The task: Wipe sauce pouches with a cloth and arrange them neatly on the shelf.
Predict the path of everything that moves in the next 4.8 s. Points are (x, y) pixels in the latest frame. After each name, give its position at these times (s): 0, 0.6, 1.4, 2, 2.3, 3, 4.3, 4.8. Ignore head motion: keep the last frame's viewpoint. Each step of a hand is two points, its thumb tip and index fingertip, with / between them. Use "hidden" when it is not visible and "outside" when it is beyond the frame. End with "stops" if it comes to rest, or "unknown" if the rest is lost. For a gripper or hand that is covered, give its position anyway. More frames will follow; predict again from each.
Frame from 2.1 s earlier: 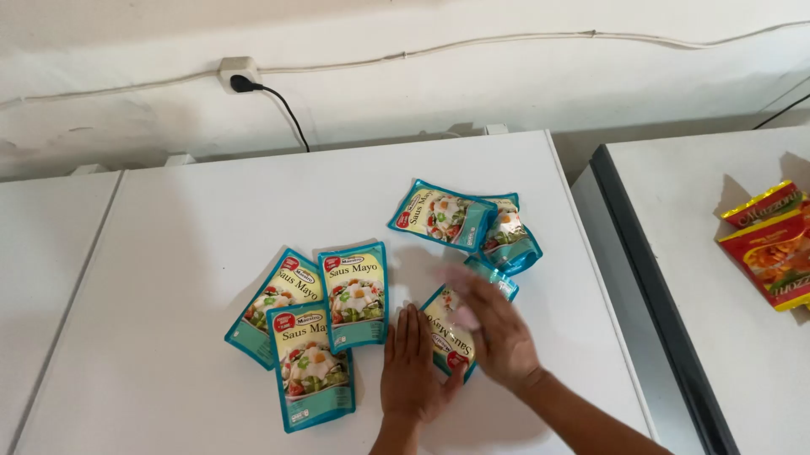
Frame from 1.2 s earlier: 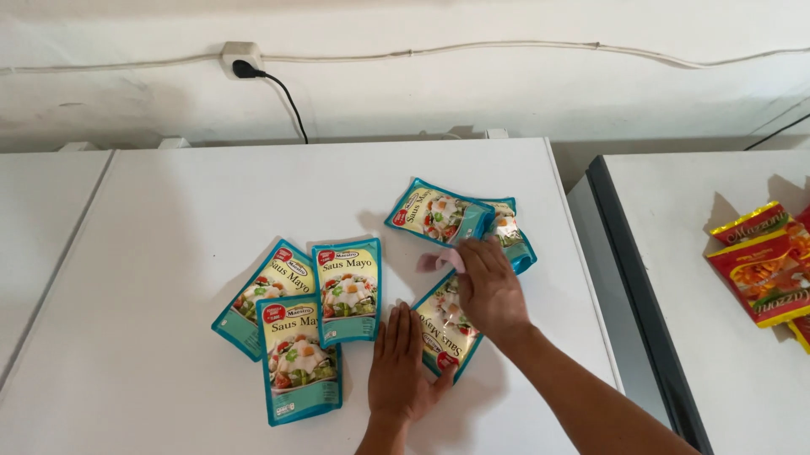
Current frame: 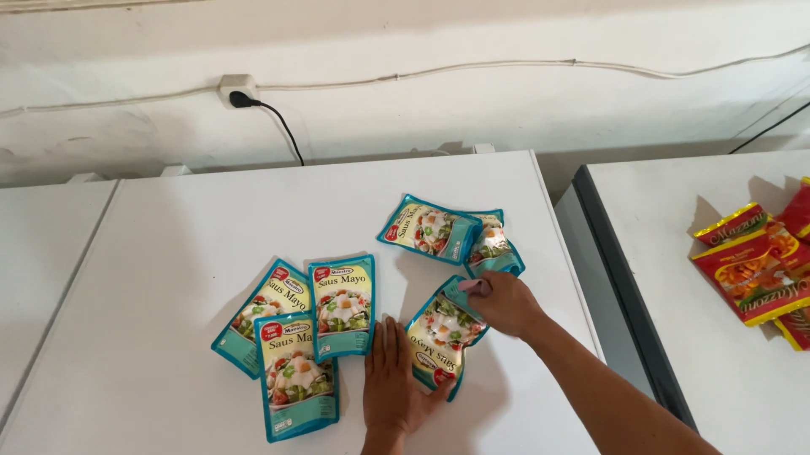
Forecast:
pink cloth: (473, 287) (414, 338) (413, 357) (385, 356) (442, 295) (434, 336) (475, 362) (499, 324)
teal Saus Mayo pouch: (445, 334) (443, 307) (422, 383) (413, 353) (411, 365) (443, 319) (441, 322) (473, 324)
left hand: (452, 381)/(396, 320) (401, 341)/(404, 329) (387, 350)/(424, 346) (398, 350)/(430, 346) (411, 322)/(444, 321) (411, 311)/(447, 299) (410, 303)/(455, 294) (480, 354)/(479, 331)
right hand: (471, 291)/(474, 287) (427, 344)/(437, 351) (418, 388)/(411, 345) (401, 371)/(394, 337) (434, 333)/(425, 297) (441, 367)/(419, 331) (473, 281)/(479, 293) (503, 254)/(476, 270)

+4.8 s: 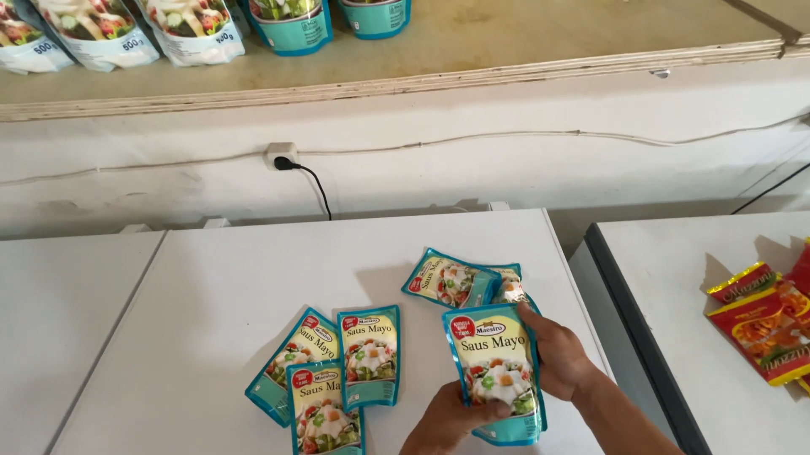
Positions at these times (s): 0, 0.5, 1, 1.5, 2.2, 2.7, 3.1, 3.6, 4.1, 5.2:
pink cloth: (521, 374) (544, 334) (587, 206) (622, 44) (533, 104) (418, 105) (424, 111) (432, 108) stops
teal Saus Mayo pouch: (495, 373) (492, 349) (504, 199) (512, 7) outside (474, 18) outside outside outside outside
left hand: (503, 404)/(500, 380) (506, 395)/(496, 360) (514, 259)/(503, 222) (507, 94)/(480, 59) (506, 101)/(475, 34) (389, 90)/(398, 65) (391, 111)/(394, 84) (393, 112)/(399, 84) (396, 110)/(402, 83) (398, 115)/(403, 89)
right hand: (523, 304)/(496, 319) (522, 293)/(514, 302) (552, 131)/(536, 144) outside (580, 2)/outside (476, 41)/(516, 11) (480, 3)/(473, 13) outside outside outside

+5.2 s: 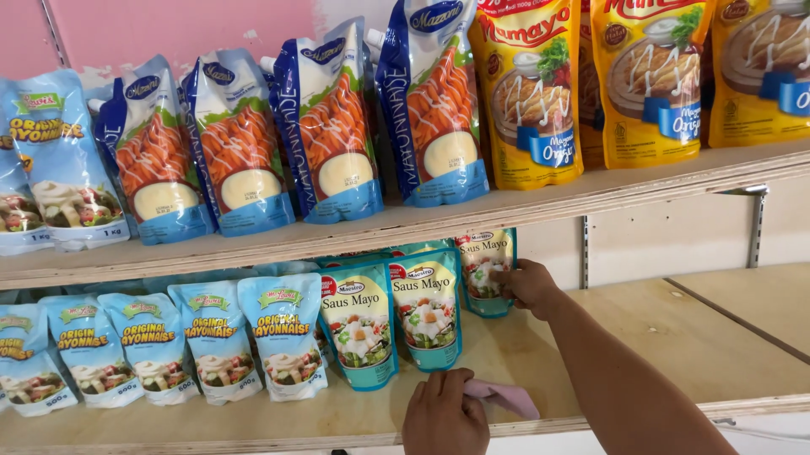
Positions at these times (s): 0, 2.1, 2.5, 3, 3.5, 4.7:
pink cloth: (502, 397) outside outside outside outside outside
right hand: (492, 273)/(495, 273) outside outside outside outside outside

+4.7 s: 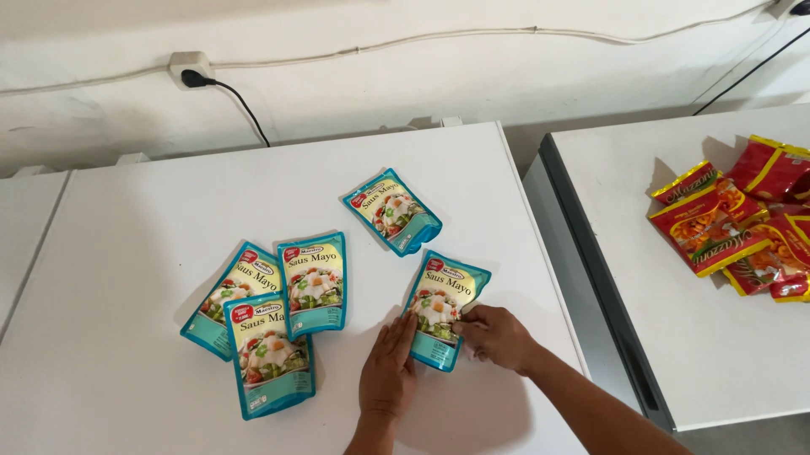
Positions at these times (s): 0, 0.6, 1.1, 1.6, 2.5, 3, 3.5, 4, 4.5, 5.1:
pink cloth: (473, 339) (488, 334) (490, 313) (419, 305) (488, 246) (494, 254) (474, 240) (395, 321) (412, 294) (467, 240)
teal Saus Mayo pouch: (442, 310) (444, 313) (446, 311) (451, 310) (450, 310) (449, 310) (437, 290) (436, 288) (437, 297) (445, 306)
left hand: (405, 349)/(413, 313) (407, 351)/(418, 316) (405, 352)/(418, 316) (414, 353)/(420, 320) (417, 349)/(401, 311) (413, 352)/(409, 319) (424, 350)/(412, 312) (413, 349)/(412, 328) stops
right hand: (455, 321)/(461, 327) (480, 295)/(483, 310) (492, 285)/(485, 294) (448, 309)/(435, 297) (493, 268)/(491, 251) (485, 272)/(489, 263) (462, 258)/(456, 237) (423, 327)/(412, 317) (429, 298)/(414, 287) (480, 255)/(482, 242)

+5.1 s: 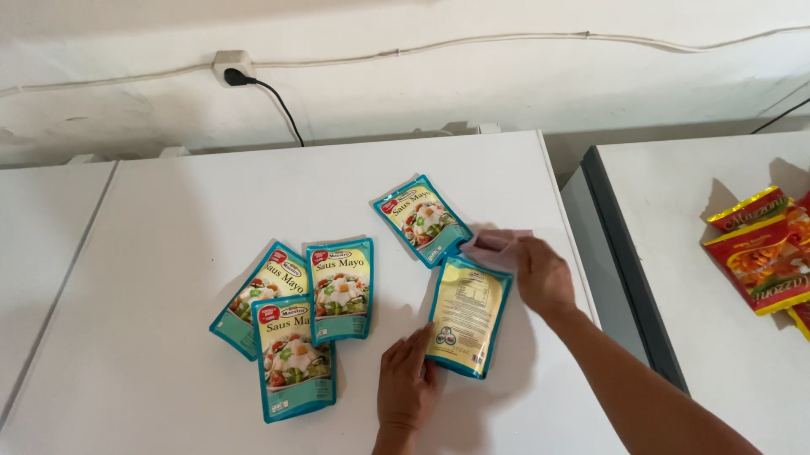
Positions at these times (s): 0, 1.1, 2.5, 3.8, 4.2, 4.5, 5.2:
pink cloth: (494, 249) (472, 354) (448, 334) (515, 312) (596, 104) outside outside
teal Saus Mayo pouch: (467, 316) (486, 351) (447, 410) (457, 300) (503, 69) outside outside
left hand: (426, 359)/(427, 321) (431, 358)/(434, 333) (420, 347)/(451, 352) (435, 235)/(453, 246) outside/(473, 11) outside outside
right hand: (507, 265)/(509, 251) (506, 324)/(496, 323) (444, 331)/(459, 332) (466, 319)/(465, 322) (518, 141)/(517, 167) outside outside

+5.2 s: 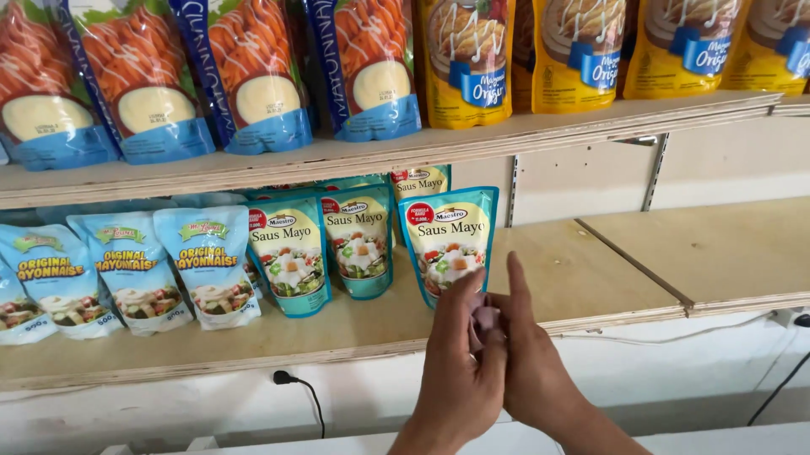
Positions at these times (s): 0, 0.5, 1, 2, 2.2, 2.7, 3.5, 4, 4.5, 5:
pink cloth: (482, 326) hidden hidden hidden hidden (444, 417) outside outside outside outside
teal Saus Mayo pouch: (451, 246) (446, 255) (422, 227) (424, 229) (425, 229) (425, 229) (425, 229) (425, 229) hidden hidden
left hand: (485, 323)/(466, 273) (401, 327)/(410, 316) (404, 333)/(410, 324) (405, 333)/(410, 325) (405, 333)/(410, 325) (434, 396)/(437, 384) outside outside outside outside
right hand: (496, 334)/(531, 252) (449, 280)/(454, 270) (420, 243)/(427, 239) (427, 251)/(440, 240) (438, 273)/(466, 243) (447, 450)/(444, 389) outside outside outside outside

